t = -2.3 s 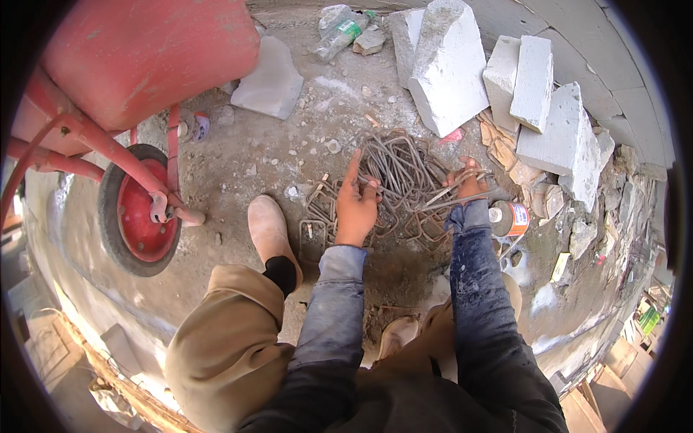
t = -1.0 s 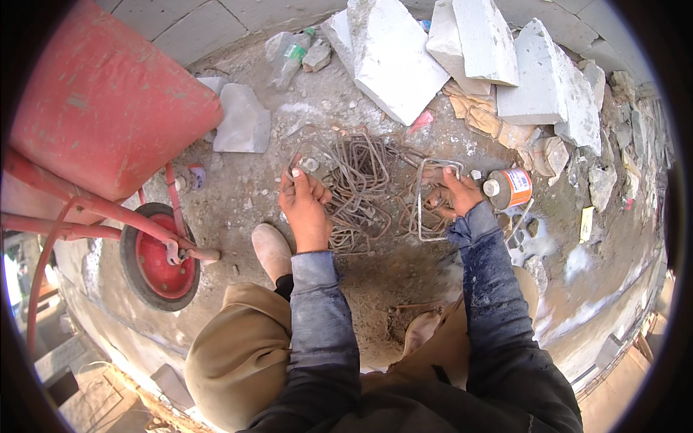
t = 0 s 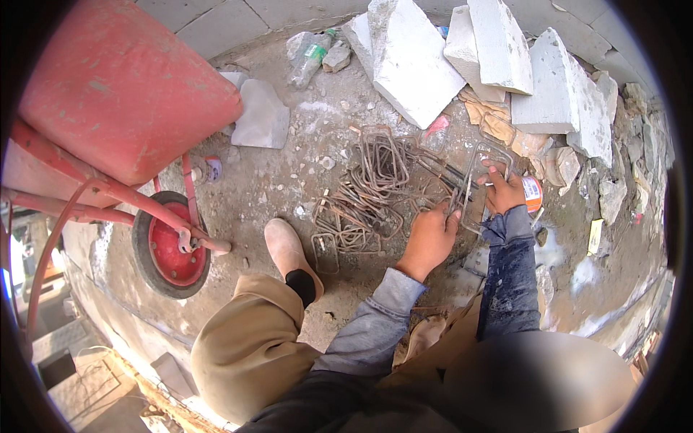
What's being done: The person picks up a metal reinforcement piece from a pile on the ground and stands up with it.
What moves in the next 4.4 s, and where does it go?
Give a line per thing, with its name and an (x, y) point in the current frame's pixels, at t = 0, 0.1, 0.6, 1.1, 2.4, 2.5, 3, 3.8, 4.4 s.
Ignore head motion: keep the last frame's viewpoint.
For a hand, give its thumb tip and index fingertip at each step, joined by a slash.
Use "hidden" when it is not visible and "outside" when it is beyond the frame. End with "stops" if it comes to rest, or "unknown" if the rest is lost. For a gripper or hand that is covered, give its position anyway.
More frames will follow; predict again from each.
bunch of bent rebar stirrups: (483, 188) (494, 192) (506, 222) (494, 220) (504, 203) (504, 201) (479, 207) (517, 198) (514, 209)
rectangular rebar stirrup: hidden hidden hidden (379, 156) (378, 160) (384, 151) (400, 150) (464, 200) (446, 193)
left hand: (459, 211)/(448, 213) (467, 224)/(457, 226) (489, 194)/(502, 201) (513, 238)/(513, 238) (361, 174)/(354, 159) (369, 170)/(363, 155) (379, 175)/(380, 162) (451, 201)/(466, 189) (471, 192)/(464, 164)
right hand: (493, 164)/(485, 159) (508, 166)/(499, 161) (515, 186)/(499, 167) (488, 192)/(476, 173) (479, 182)/(470, 180) (478, 180)/(468, 178) (451, 194)/(451, 182) (480, 185)/(475, 176) (505, 185)/(503, 177)

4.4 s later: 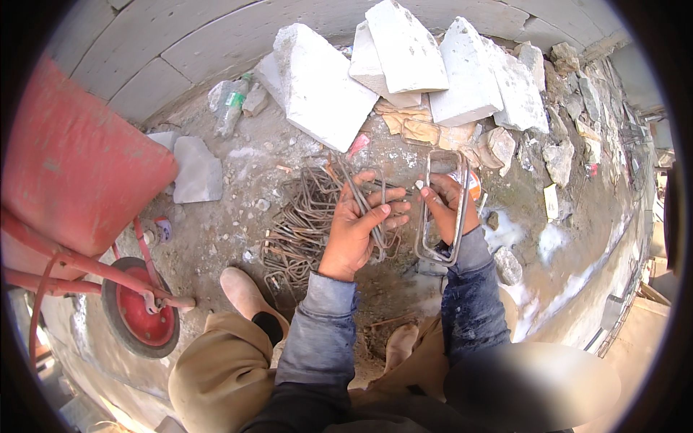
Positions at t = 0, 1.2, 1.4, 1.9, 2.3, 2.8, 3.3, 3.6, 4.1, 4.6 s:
bunch of bent rebar stirrups: (443, 208) (447, 198) (421, 192) (393, 184) (439, 182) (471, 219) hidden hidden hidden hidden
rectangular rebar stirrup: (368, 211) (401, 186) (396, 178) hidden hidden hidden hidden hidden hidden hidden
left hand: (389, 205)/(378, 180) (415, 190)/(416, 165) (409, 190)/(406, 161) (385, 177)/(385, 169) (402, 171)/(406, 165) (472, 243)/(472, 208) unknown
right hand: (427, 188)/(425, 181) (441, 198)/(433, 201) (404, 224)/(417, 210) (408, 218)/(411, 206) (458, 182)/(447, 173) (463, 233)/(454, 225) unknown

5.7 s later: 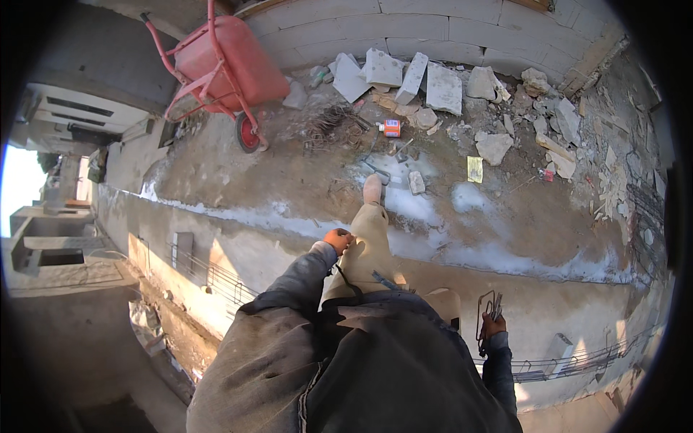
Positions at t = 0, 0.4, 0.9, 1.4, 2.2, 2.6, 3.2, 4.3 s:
bunch of bent rebar stirrups: (489, 319) (401, 233) (316, 213) (305, 194) (311, 215) (346, 219) (408, 366) (498, 404)
long-handled metal pincers: (358, 120) (358, 120) (361, 117) hidden hidden (379, 97) (591, 126) (626, 301)
left hand: (352, 236)/(352, 234) (345, 146)/(343, 146) (375, 131)/(364, 121) (368, 123)/(359, 120) (338, 116)/(336, 117) (361, 109)/(356, 109) (590, 116)/(608, 94) (613, 295)/(612, 294)
right hand: (484, 312)/(486, 319) (392, 240)/(396, 241) (306, 212)/(310, 216) (296, 191)/(298, 195) (301, 215)/(303, 218) (346, 217)/(341, 221) (410, 363)/(405, 363) (499, 407)/(497, 404)

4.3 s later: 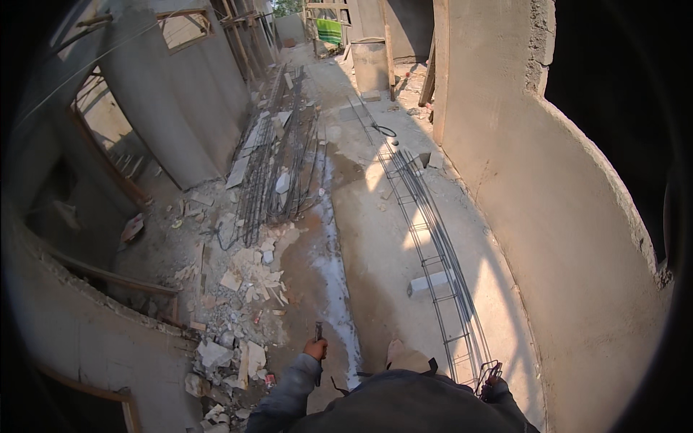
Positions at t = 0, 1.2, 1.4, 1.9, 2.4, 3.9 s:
bunch of bent rebar stirrups: (488, 378) (422, 196) (407, 154) (396, 135) (377, 116) (374, 73)
long-handled metal pincers: (318, 336) (316, 169) (314, 182) (310, 142) (305, 131) (351, 76)
left hand: (324, 344)/(324, 345) (316, 179)/(318, 180) (318, 191)/(318, 195) (314, 149)/(313, 150) (309, 134)/(309, 133) (351, 78)/(348, 81)
right hand: (491, 375)/(489, 378) (415, 201)/(421, 205) (405, 155)/(409, 156) (394, 134)/(398, 136) (375, 117)/(379, 118) (377, 70)/(377, 73)

